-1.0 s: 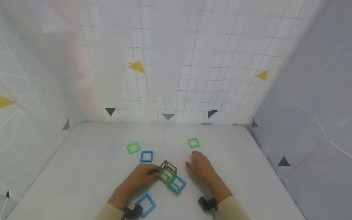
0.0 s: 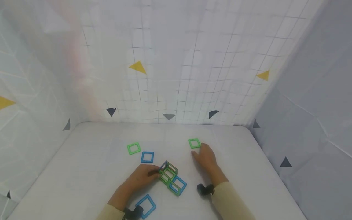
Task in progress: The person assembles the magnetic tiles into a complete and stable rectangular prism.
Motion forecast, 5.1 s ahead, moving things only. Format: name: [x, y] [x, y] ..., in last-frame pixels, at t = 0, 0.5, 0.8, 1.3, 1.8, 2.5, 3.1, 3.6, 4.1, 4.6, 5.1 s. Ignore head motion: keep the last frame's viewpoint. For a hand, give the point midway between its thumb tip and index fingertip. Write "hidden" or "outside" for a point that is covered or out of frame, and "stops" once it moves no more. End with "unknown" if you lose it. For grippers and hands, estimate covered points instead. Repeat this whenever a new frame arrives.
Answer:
green square magnetic tile: [195, 143] [194, 143] [195, 143] [194, 143] [195, 142] [198, 144] [197, 150] [197, 156] [199, 162] [199, 168] [197, 174]
right hand: [201, 148] [200, 147] [199, 148] [199, 150] [203, 147] [205, 149] [206, 155] [204, 162] [206, 168] [206, 174] [203, 180]

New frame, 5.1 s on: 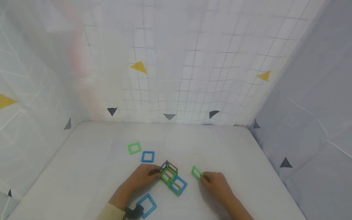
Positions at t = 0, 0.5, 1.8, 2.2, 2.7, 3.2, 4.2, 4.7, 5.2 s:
green square magnetic tile: [197, 174] [192, 177] [184, 177] [183, 177] [182, 178] [183, 178] [183, 177] [184, 178] [183, 183]
left hand: [166, 173] [166, 173] [166, 173] [166, 173] [166, 173] [167, 178] [177, 191] [177, 191] [171, 189]
right hand: [204, 180] [198, 183] [190, 184] [189, 184] [190, 180] [183, 162] [171, 164] [175, 163] [185, 163]

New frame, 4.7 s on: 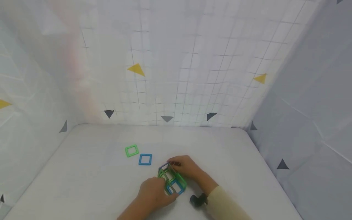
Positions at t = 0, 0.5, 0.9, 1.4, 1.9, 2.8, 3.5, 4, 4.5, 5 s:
green square magnetic tile: [181, 180] [180, 186] [177, 187] [170, 185] [165, 183] stops
blue square magnetic tile: [144, 210] [144, 210] [144, 210] [144, 210] [144, 210] [149, 204] [149, 206] [155, 200] [155, 190] [154, 185]
left hand: [174, 194] [169, 192] [166, 187] [162, 179] [163, 174] [155, 205] [154, 210] [160, 204] [162, 192] [162, 185]
right hand: [172, 165] [183, 165] [188, 166] [188, 172] [188, 178] [187, 180] stops

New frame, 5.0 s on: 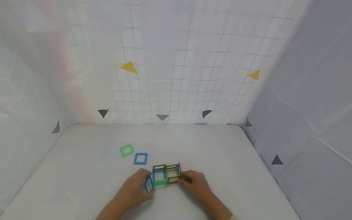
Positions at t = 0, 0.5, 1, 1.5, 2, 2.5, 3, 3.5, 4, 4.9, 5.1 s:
blue square magnetic tile: [149, 184] [150, 181] [151, 179] [152, 177] stops
left hand: [157, 184] [157, 180] [157, 179] [157, 177] [157, 176] [157, 174] [157, 174] [152, 174] [147, 170] [146, 162] [146, 162]

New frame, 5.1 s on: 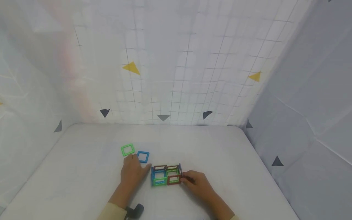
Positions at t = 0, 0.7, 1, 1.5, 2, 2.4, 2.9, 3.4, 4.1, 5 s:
blue square magnetic tile: [143, 157] [143, 156] [143, 157] [143, 158] [143, 161] [147, 158] [151, 159] [155, 164] [158, 169] [160, 172]
left hand: [147, 161] [147, 160] [145, 160] [144, 161] [146, 161] [150, 160] [154, 160] [158, 165] [162, 170] [164, 173]

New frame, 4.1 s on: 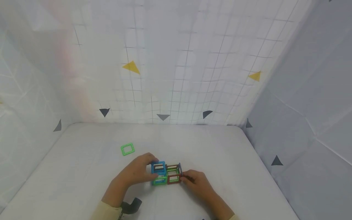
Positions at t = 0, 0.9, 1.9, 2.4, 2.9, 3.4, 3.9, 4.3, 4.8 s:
left hand: [162, 170] [164, 172] [146, 154] [141, 151] [136, 149] [133, 149] [131, 150] [132, 151] [136, 150]

